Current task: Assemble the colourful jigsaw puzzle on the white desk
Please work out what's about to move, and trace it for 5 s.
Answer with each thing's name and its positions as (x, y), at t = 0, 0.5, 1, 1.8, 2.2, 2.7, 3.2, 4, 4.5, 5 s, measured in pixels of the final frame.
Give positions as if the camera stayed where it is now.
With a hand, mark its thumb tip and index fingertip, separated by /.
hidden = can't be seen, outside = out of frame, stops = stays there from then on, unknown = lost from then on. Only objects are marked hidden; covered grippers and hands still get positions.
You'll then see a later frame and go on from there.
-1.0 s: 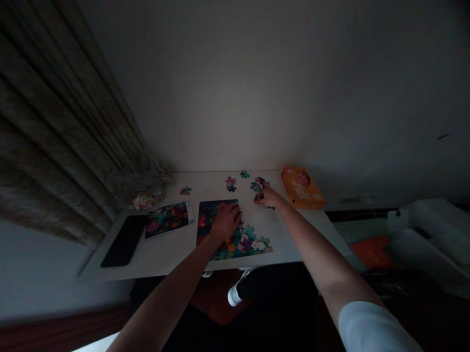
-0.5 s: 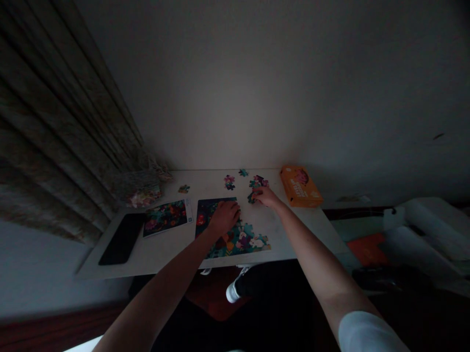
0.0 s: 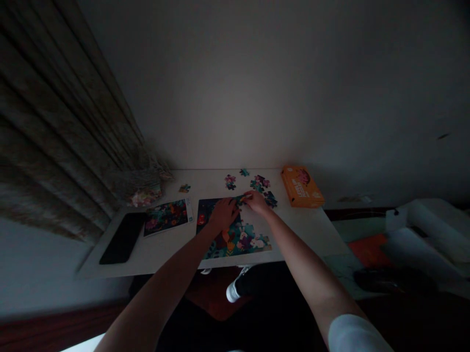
blue and purple edge puzzle piece: (270, 201) (270, 201) (270, 201) (271, 198) (259, 200) (251, 199) stops
left hand: (238, 210)/(237, 202) (238, 210)/(239, 202) (239, 209)/(240, 203) (236, 210)/(238, 204) (243, 213)/(247, 206) (245, 209)/(247, 202) (247, 209)/(247, 203) (247, 210)/(248, 203) (240, 208)/(241, 200) (209, 209)/(209, 201)
right hand: (244, 199)/(243, 196) (244, 200)/(243, 197) (266, 204)/(268, 197) (267, 202)/(270, 193) (258, 204)/(259, 195) (251, 201)/(248, 195) (251, 201)/(248, 198) (267, 199)/(271, 192) (272, 204)/(271, 195) (271, 203)/(272, 197)

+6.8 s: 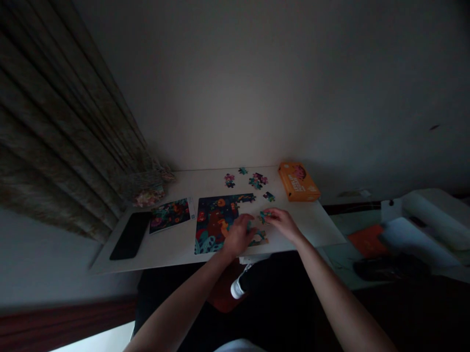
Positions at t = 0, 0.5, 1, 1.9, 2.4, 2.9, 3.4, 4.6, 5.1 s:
yellow and teal puzzle piece: (261, 216) (270, 237) stops
teal patterned puzzle piece: (254, 183) (254, 183) (254, 183) (254, 183) (254, 183) (260, 187) (266, 198) (248, 205) (257, 205)
left hand: (254, 228)/(255, 220) (256, 245)/(264, 243) (262, 244)/(269, 238) (234, 213)/(234, 205) stops
right hand: (263, 216)/(262, 213) (269, 236)/(268, 233) (270, 238)/(272, 230) (258, 192)/(260, 188) (255, 189)/(255, 181) (258, 190)/(261, 184) (264, 199)/(268, 193) (249, 203)/(252, 201) (258, 202)/(260, 202)

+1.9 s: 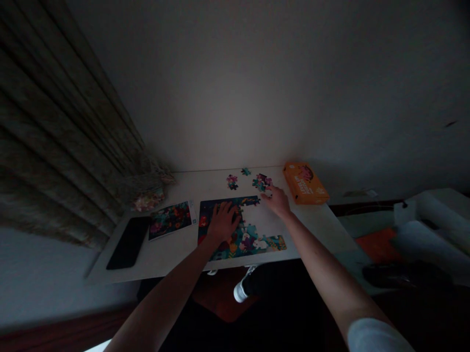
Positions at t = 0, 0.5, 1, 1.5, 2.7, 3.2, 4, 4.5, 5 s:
teal patterned puzzle piece: (258, 184) (258, 185) (265, 189) (272, 201) (252, 209) (262, 209) (267, 211) (270, 215) (271, 214)
left hand: (238, 217)/(237, 208) (237, 216)/(237, 209) (237, 216)/(237, 209) (237, 216)/(238, 209) (236, 214)/(236, 211) (236, 214)/(236, 211) (235, 214)/(236, 212) (240, 220)/(243, 219) (249, 238)/(252, 232)
right hand: (262, 194)/(264, 190) (258, 191)/(259, 183) (263, 193)/(265, 186) (270, 204)/(273, 196) (253, 207)/(256, 205) (263, 206)/(265, 205) (267, 217)/(263, 204) (269, 220)/(266, 211) (270, 221)/(276, 214)

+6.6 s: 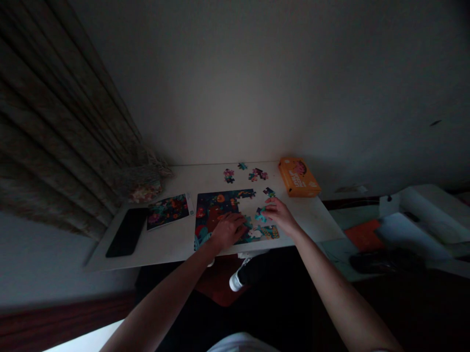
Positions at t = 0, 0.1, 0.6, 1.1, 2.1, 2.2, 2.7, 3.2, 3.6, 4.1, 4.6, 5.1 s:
teal patterned puzzle piece: (261, 214) (261, 214) (256, 213) (272, 202) (276, 201) stops
turquoise and dark blue puzzle piece: (242, 166) (242, 166) (242, 166) (242, 166) (242, 166) (242, 166) (242, 166) (246, 170) (251, 174) (262, 210) (259, 213) (257, 217)
left hand: (244, 226)/(247, 223) (244, 221)/(247, 219) (256, 217)/(253, 218) (246, 223)/(249, 215) (237, 224)/(238, 212) (237, 224)/(238, 212) (237, 224)/(237, 213) (237, 225)/(237, 213) (234, 222)/(236, 212) (255, 207)/(255, 203) (253, 212)/(253, 212) (245, 234)/(248, 231)
right hand: (261, 213)/(266, 204) (260, 212)/(265, 204) (257, 213)/(262, 206) (273, 202)/(274, 200) (257, 177)/(263, 177) (256, 177)/(264, 176) (225, 175)/(228, 171) unknown

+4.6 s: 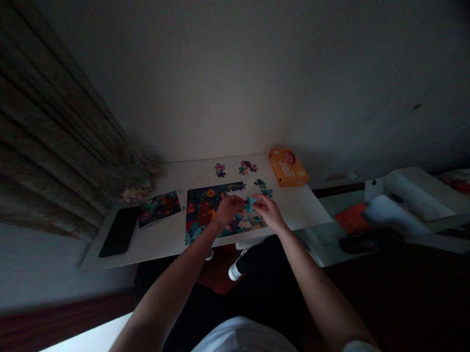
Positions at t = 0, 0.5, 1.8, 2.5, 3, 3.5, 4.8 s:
navy, green and purple puzzle piece: (260, 184) (260, 184) (260, 184) (260, 184) (260, 184) (260, 184) (259, 200)
left hand: (244, 204)/(244, 204) (237, 225)/(240, 222) (243, 231)/(245, 222) (244, 232)/(247, 222) (244, 231)/(247, 222) (254, 229)/(255, 218) (256, 226)/(259, 217)
right hand: (251, 206)/(251, 197) (249, 210)/(249, 204) (246, 210)/(245, 204) (246, 213)/(243, 209) (245, 215)/(239, 210) (269, 202)/(265, 201) (258, 200)/(257, 195)

